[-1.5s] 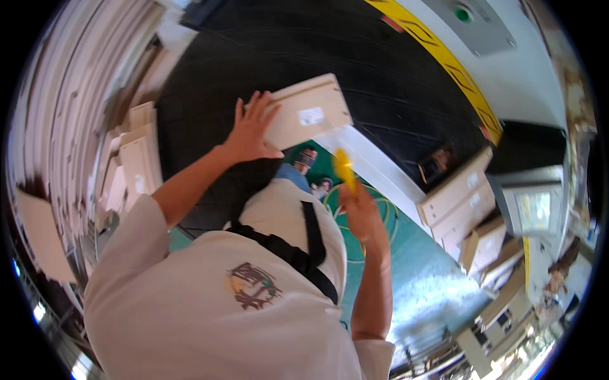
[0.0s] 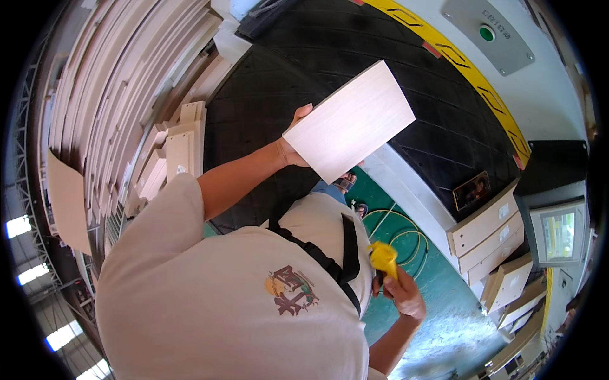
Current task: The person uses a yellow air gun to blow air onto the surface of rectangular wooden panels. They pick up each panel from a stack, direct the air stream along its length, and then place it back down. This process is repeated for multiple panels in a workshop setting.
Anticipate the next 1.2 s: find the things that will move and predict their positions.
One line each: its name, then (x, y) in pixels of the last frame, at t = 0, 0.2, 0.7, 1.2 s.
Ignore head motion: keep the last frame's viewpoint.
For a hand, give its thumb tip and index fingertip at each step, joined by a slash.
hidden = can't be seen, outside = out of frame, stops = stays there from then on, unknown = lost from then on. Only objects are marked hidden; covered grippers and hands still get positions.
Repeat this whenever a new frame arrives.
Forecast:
rectangular wooden panel with white label: (349, 121) (373, 122) (435, 135) (436, 139)
yellow air gun: (384, 260) (394, 261) (401, 273) (428, 295)
left hand: (308, 102)/(356, 118) (336, 104)/(375, 121) (421, 165)/(431, 126) (346, 123)/(347, 106)
right hand: (403, 264)/(392, 264) (401, 273)/(388, 269) (402, 284)/(397, 276) (410, 307)/(408, 299)

